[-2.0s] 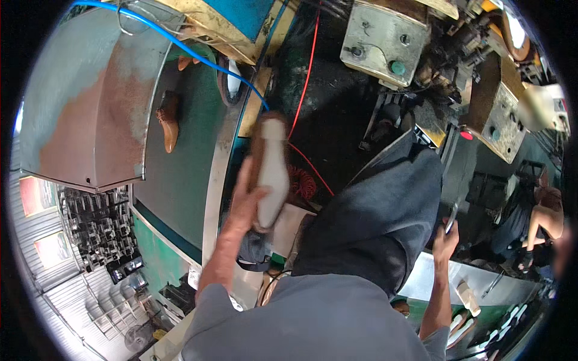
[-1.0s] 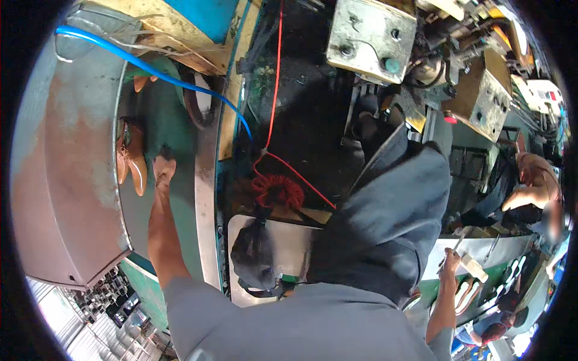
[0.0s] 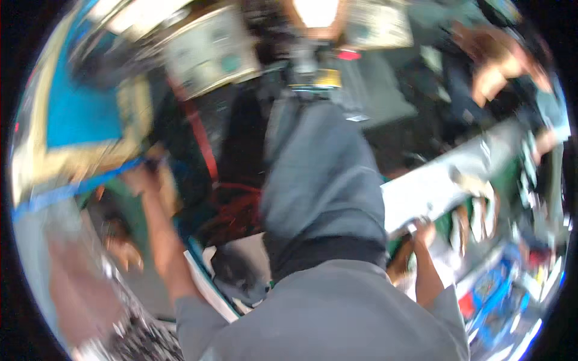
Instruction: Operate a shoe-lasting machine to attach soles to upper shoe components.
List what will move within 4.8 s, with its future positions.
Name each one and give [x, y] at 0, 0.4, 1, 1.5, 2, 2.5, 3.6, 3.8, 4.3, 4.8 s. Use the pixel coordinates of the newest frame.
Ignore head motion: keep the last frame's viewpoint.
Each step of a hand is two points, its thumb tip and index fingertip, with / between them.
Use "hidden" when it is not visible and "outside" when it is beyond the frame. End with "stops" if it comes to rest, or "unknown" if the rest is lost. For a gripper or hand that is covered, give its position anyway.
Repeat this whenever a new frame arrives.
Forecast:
brown leather shoe with white insole: [400, 259] [400, 259] [416, 260] [406, 202] [366, 196] [368, 198] [361, 190] [359, 191] [358, 177] [409, 134]
metal lasting pliers: [411, 227] [420, 217] stops
left hand: [140, 164]/[142, 163] [146, 184]/[157, 179] [317, 137]/[317, 123] [422, 149]/[422, 131] [353, 137]/[365, 118] [357, 138]/[361, 124] [360, 150]/[346, 124] [354, 147]/[338, 123] [340, 120]/[339, 114] [255, 1]/[249, 1]
right hand: [418, 222]/[425, 219] [415, 217]/[424, 216] [418, 257]/[418, 251] [421, 184]/[390, 164] [374, 149]/[375, 130] [373, 144]/[377, 141] [379, 149]/[365, 139] [356, 172]/[365, 147] [352, 229]/[347, 203] [391, 198]/[395, 169]

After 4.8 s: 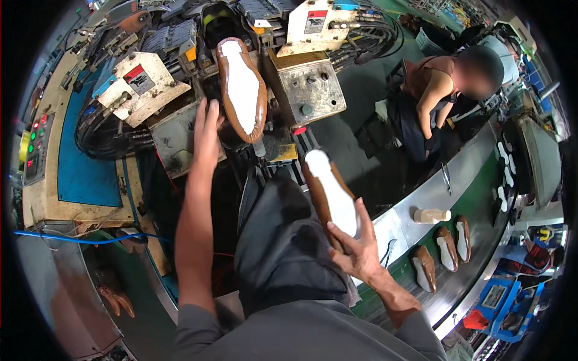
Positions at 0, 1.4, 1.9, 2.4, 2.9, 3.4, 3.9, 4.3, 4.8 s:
brown leather shoe with white insole: [242, 88] [225, 188] [240, 184] [273, 224] [282, 232] [282, 232] [278, 230] [268, 235] [173, 299]
brown leather shoe with white insole: [331, 199] [227, 59] hidden hidden hidden hidden hidden hidden hidden
metal lasting pliers: [387, 253] [387, 253] [387, 253] [388, 254] [389, 255] [306, 197] [280, 194] [279, 197] [330, 211]
left hand: [217, 107]/[215, 102] [225, 214]/[203, 181] [238, 213]/[217, 180] [270, 234]/[259, 210] [281, 245]/[265, 219] [285, 246]/[265, 221] [283, 247]/[264, 222] [272, 250]/[260, 226] [178, 303]/[160, 295]
right hand: [332, 249]/[329, 226] [227, 89]/[218, 62] [219, 55]/[215, 32] [311, 162]/[317, 141] [380, 260]/[393, 258] [314, 212]/[318, 198] [299, 195]/[301, 186] [298, 206]/[299, 196] [344, 221]/[343, 218]

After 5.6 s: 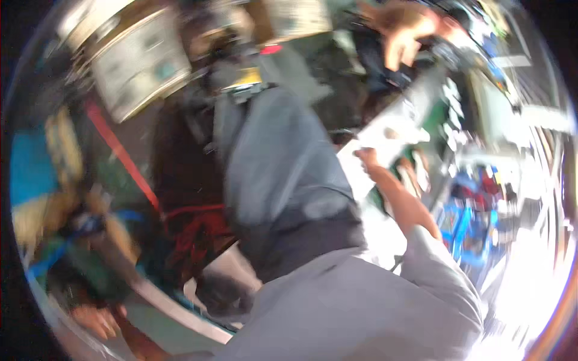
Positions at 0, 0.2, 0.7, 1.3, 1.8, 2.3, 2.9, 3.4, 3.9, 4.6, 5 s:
brown leather shoe with white insole: hidden outside outside outside outside outside outside outside outside [237, 105] [256, 126]
brown leather shoe with white insole: [432, 181] [432, 181] [413, 194] [470, 188] [394, 174] [388, 162] [383, 149] [381, 141] [460, 24] outside outside
metal lasting pliers: [356, 161] [360, 168] [360, 175] stops
left hand: [149, 180]/[138, 169] [206, 189]/[196, 177] [122, 232]/[119, 225] [395, 144]/[398, 122] [330, 116]/[323, 99] [313, 114]/[315, 104] [300, 118]/[280, 106] [289, 106]/[286, 98] outside [186, 141]/[219, 114] [224, 154]/[207, 123]
right hand: [355, 156]/[359, 157] [346, 176]/[352, 175] [376, 213]/[387, 199] [378, 188]/[377, 167] [341, 128]/[335, 107] [345, 127]/[326, 114] [333, 192]/[335, 157] [337, 193]/[330, 173] [381, 93]/[388, 54] [272, 5]/outside [263, 4]/outside

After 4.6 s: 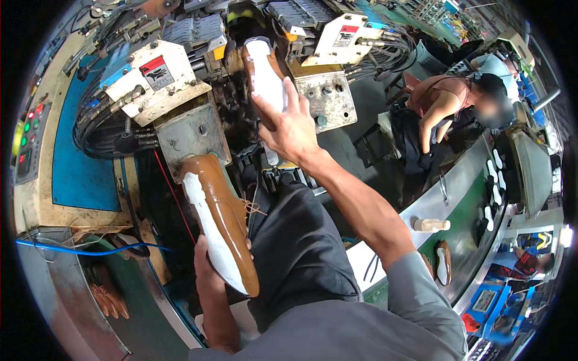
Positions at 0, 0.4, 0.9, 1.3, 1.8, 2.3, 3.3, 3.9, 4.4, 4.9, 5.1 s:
brown leather shoe with white insole: [219, 224] [236, 232] [252, 201] [258, 192] [267, 225] [173, 315] [121, 297] stops
brown leather shoe with white insole: [265, 79] [262, 83] hidden hidden hidden [260, 42] stops
brown leather shoe with white insole: [428, 272] [428, 272] [428, 272] [428, 272] [428, 272] hidden hidden [413, 284] [399, 290] [378, 273] [349, 280]
left hand: [197, 235]/[227, 216] [223, 243]/[223, 218] [246, 221]/[235, 197] [252, 207]/[241, 185] [270, 244]/[239, 213] [176, 311]/[156, 305] [160, 279]/[153, 270] [203, 240]/[198, 231] [185, 213]/[176, 207] [365, 225]/[367, 211] [325, 218]/[326, 206]
right hand: [265, 129]/[255, 97] [260, 129]/[250, 98] [243, 66]/[242, 44] [241, 50]/[239, 33] [253, 197]/[269, 161] [297, 221]/[293, 212] [404, 259]/[406, 256] [413, 299]/[425, 289] [392, 295]/[411, 292] [355, 276]/[367, 251] [329, 257]/[341, 232]

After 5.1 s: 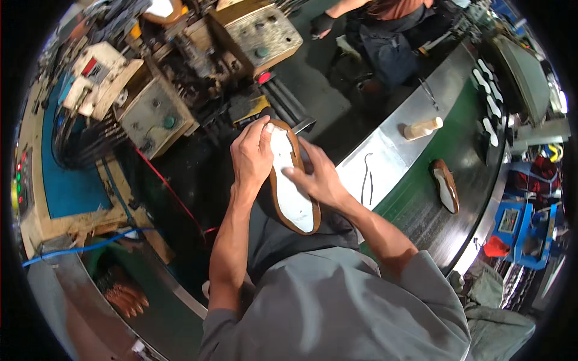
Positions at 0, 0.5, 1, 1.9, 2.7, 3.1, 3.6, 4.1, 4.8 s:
brown leather shoe with white insole: [163, 9] [163, 9] [163, 9] [163, 9] [187, 46] [136, 80] [132, 161] [166, 173] [183, 113]
brown leather shoe with white insole: [292, 179] [281, 178] [290, 172] [279, 158] [287, 87] [172, 11] [167, 34] [167, 35] hidden
left hand: [267, 129]/[266, 118] [256, 138]/[256, 125] [264, 138]/[268, 127] [259, 141]/[250, 134] [169, 47]/[175, 50] [129, 98]/[151, 88] [136, 196]/[173, 167] [178, 188]/[200, 172] [190, 150]/[211, 144]
right hand: [288, 172]/[300, 144] [269, 150]/[272, 129] [274, 152]/[279, 130] [303, 209]/[284, 181] [317, 154]/[296, 123] [211, 60]/[184, 38] [192, 73]/[174, 51] [195, 72]/[173, 53] [155, 29]/[148, 19]

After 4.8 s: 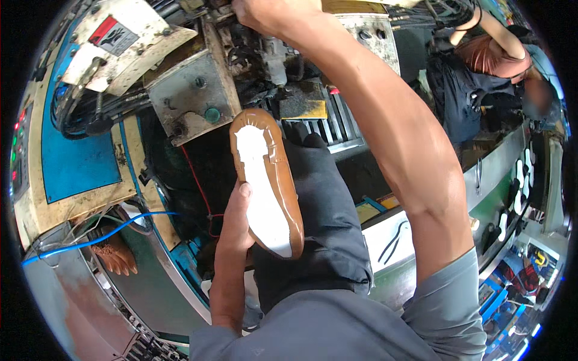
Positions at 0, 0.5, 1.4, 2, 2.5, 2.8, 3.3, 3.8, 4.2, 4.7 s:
brown leather shoe with white insole: [266, 183] [273, 196] [139, 274] [106, 251] [127, 249] stops
brown leather shoe with white insole: [448, 291] [448, 291] [448, 291] [448, 291] [448, 291] [448, 291] [448, 291] [429, 286] [436, 302] [347, 318]
left hand: [244, 182]/[267, 170] [259, 184]/[258, 161] [165, 269]/[143, 264] [140, 255]/[133, 239] [169, 274]/[163, 264] [176, 279]/[174, 273] [310, 229]/[318, 220] [329, 224]/[336, 216] [407, 242]/[420, 215] [318, 214]/[324, 188]
right hand: outside [257, 57]/[258, 9] [318, 189]/[312, 184] [348, 178]/[351, 167] [315, 159]/[318, 158] [326, 161]/[324, 162] [432, 243]/[430, 245] [408, 280]/[427, 276] [399, 269]/[411, 254] [329, 241]/[349, 192]

